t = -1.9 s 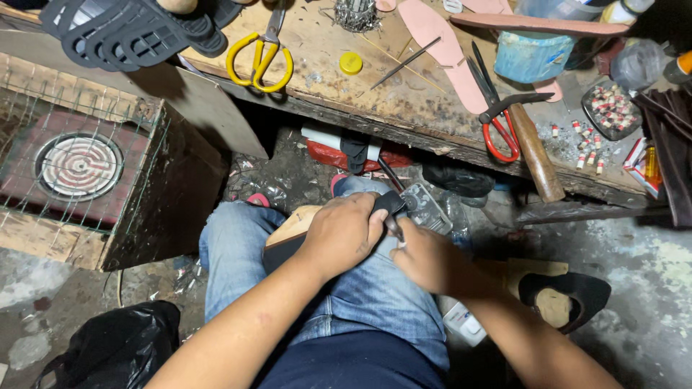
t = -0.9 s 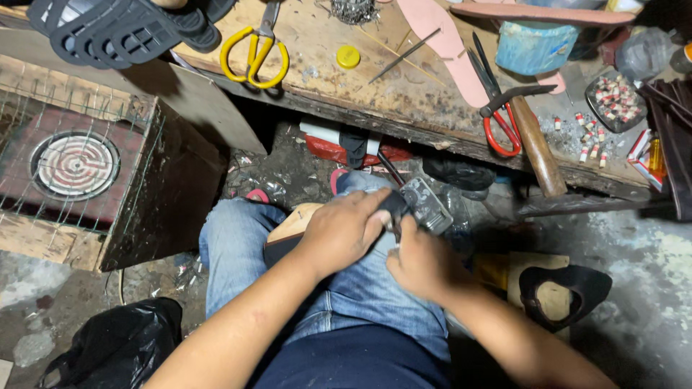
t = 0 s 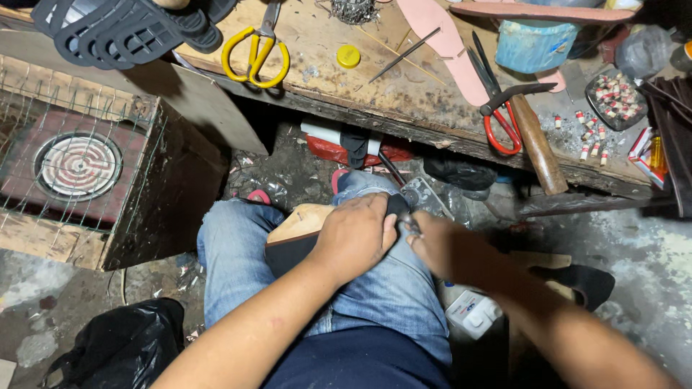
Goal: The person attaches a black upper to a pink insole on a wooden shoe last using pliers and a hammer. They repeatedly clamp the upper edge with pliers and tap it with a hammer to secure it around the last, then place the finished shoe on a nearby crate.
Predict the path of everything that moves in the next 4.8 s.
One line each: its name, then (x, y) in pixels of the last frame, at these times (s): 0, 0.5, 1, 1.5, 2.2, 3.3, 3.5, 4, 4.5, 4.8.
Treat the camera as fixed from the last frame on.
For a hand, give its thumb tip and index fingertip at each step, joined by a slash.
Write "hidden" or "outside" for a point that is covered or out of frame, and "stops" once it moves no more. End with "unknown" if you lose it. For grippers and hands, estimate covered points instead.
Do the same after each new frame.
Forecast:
black shoe with pink insole on wooden last: (307, 230) (313, 232) (318, 231) (299, 235) (290, 236) (295, 233) (300, 241) (305, 232) (307, 235) (303, 227)
metal pliers with grey handles: (412, 228) (416, 234) (411, 232) (387, 235) (378, 232) (383, 228) (392, 237) (387, 230) (398, 243) (386, 239)
left hand: (392, 220)/(382, 207) (399, 228)/(388, 212) (397, 225)/(389, 205) (377, 228)/(372, 210) (362, 226)/(365, 206) (368, 222)/(367, 207) (375, 236)/(374, 213) (377, 221)/(378, 203) (378, 236)/(379, 211) (377, 220)/(378, 202)
right hand: (413, 239)/(419, 232) (413, 248)/(415, 237) (416, 243)/(415, 221) (393, 252)/(397, 243) (381, 246)/(385, 240) (395, 233)/(397, 233) (391, 252)/(404, 237) (388, 240)/(398, 237) (386, 270)/(402, 268) (369, 265)/(380, 266)

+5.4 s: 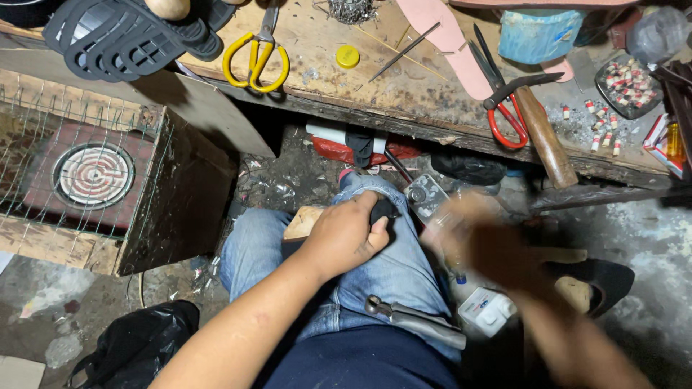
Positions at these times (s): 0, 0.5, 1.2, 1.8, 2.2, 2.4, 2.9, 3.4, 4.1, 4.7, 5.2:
black shoe with pink insole on wooden last: (309, 229) (311, 227) (310, 233) (346, 259) (337, 257) (342, 252) (352, 252) (352, 254) (344, 248) (292, 238) (123, 302)
wooden-handled cobbler's hammer: (541, 128) (530, 162) (451, 251) (457, 224) (424, 229) (507, 270) (478, 221) (440, 247) (499, 249) (474, 96) (465, 78)
left hand: (385, 224)/(373, 208) (389, 225)/(379, 209) (394, 237)/(388, 206) (387, 202)/(402, 202) (369, 169)/(398, 196) (365, 164)/(396, 194) (366, 254)/(357, 220) (364, 248)/(352, 213) (353, 238)/(333, 201) (292, 265)/(268, 221) (109, 292)/(64, 264)
right hand: (429, 238)/(442, 226) (501, 188)/(528, 172) (414, 256)/(418, 233) (452, 251)/(456, 234) (418, 256)/(421, 227) (466, 264)/(448, 254) (446, 249)/(448, 246) (405, 272)/(418, 271) (450, 238)/(456, 236) (462, 143)/(480, 106) (444, 140)/(458, 108)

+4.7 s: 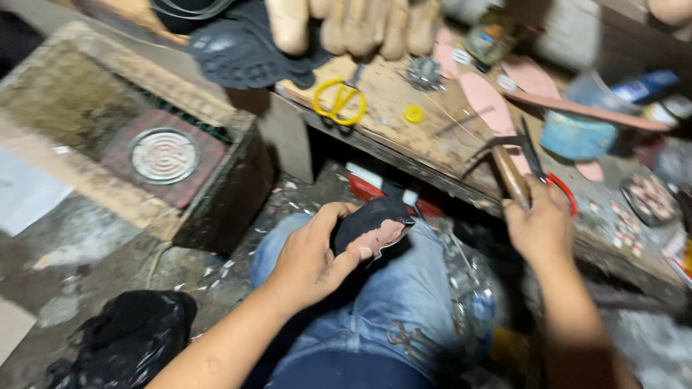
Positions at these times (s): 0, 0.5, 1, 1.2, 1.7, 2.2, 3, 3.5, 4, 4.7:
black shoe with pink insole on wooden last: (368, 232) (237, 242) (270, 232) (336, 253) (343, 276) (201, 242) (93, 228) (117, 163) (119, 164) (53, 274)
wooden-handled cobbler's hammer: (508, 173) (502, 157) stops
left hand: (363, 253)/(350, 215) (232, 230)/(206, 200) (275, 228)/(263, 193) (322, 287)/(319, 243) (307, 356)/(294, 268) (213, 298)/(167, 262) (108, 223)/(69, 216) (122, 184)/(98, 186) (123, 182)/(100, 184) (86, 292)/(23, 300)
right hand: (506, 201)/(527, 175) (491, 195)/(508, 172) (339, 317)/(343, 267) (325, 288)/(338, 246) (380, 254)/(357, 246) (402, 261)/(395, 252) (371, 240)/(372, 233) (362, 234)/(365, 226) (365, 235)/(366, 225) (349, 272)/(344, 252)

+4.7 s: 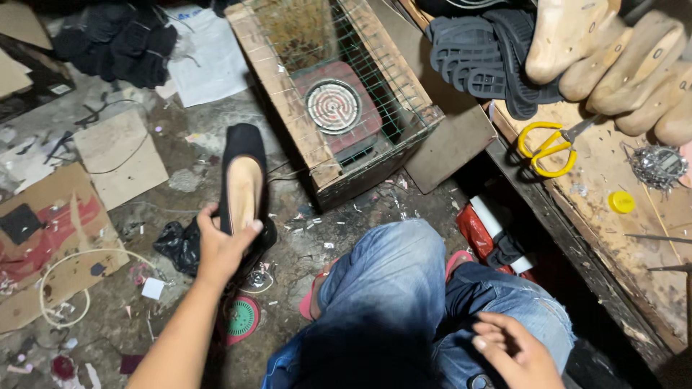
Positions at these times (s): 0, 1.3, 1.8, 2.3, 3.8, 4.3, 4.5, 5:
black shoe with pink insole on wooden last: (244, 189) (446, 322) (470, 334) (460, 355) outside outside (520, 367) (488, 356)
metal pliers with grey handles: (479, 381) outside (477, 382) outside outside (508, 387) (480, 347) (446, 376)
left hand: (260, 219)/(214, 196) (448, 303)/(458, 260) (483, 332)/(490, 302) (461, 366)/(482, 339) outside outside/(554, 386) (538, 372)/(545, 343) (486, 362)/(497, 330)
right hand: (478, 341)/(478, 314) outside outside/(502, 387) outside outside outside (489, 368)/(503, 357) outside

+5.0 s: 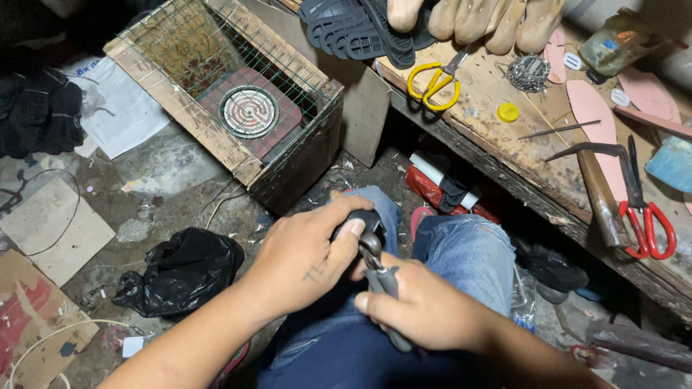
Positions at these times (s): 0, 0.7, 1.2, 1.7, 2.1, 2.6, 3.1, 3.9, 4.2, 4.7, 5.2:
black shoe with pink insole on wooden last: (361, 225) (376, 226) (371, 232) (365, 229) (376, 239) (362, 233) (355, 230) (365, 236) (358, 238) (373, 234) (375, 223)
metal pliers with grey handles: (382, 281) (407, 263) (392, 290) (388, 285) (409, 284) (382, 289) (380, 284) (370, 285) (371, 295) (396, 291) (386, 262)
left hand: (356, 226)/(367, 205) (376, 240)/(377, 215) (369, 245)/(378, 215) (363, 234)/(358, 215) (375, 257)/(373, 229) (361, 242)/(371, 216) (353, 238)/(350, 214) (359, 244)/(367, 218) (358, 246)/(356, 225) (368, 252)/(361, 224) (357, 232)/(355, 207)
right hand: (369, 304)/(364, 285) (394, 275)/(398, 259) (378, 329)/(377, 279) (375, 313)/(355, 281) (400, 305)/(392, 286) (373, 317)/(381, 280) (367, 310)/(352, 286) (360, 312)/(373, 272) (364, 326)/(361, 287) (390, 315)/(370, 298) (378, 277)/(384, 253)

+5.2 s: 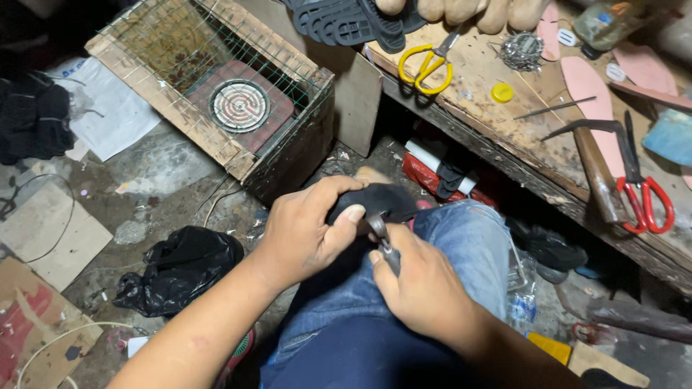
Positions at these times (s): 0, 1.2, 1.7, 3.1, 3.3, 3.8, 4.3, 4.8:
black shoe with pink insole on wooden last: (373, 203) (401, 229) (400, 230) (390, 216) (393, 216) (394, 222) (396, 214) (397, 216)
metal pliers with grey handles: (386, 244) (388, 247) (389, 251) (376, 239) (376, 238) (393, 280) (382, 241) (387, 246)
left hand: (356, 213)/(352, 189) (380, 227)/(382, 214) (377, 231)/(377, 217) (366, 217)/(362, 207) (367, 215)/(363, 206) (367, 228)/(366, 213) (369, 220)/(357, 215) (370, 222)/(358, 212)
right hand: (379, 259)/(384, 236) (390, 272)/(397, 251) (392, 273)/(397, 257) (373, 250)/(379, 234) (371, 258)/(370, 246) (378, 266)/(373, 266) (377, 252)/(378, 248) (378, 259)/(375, 249)

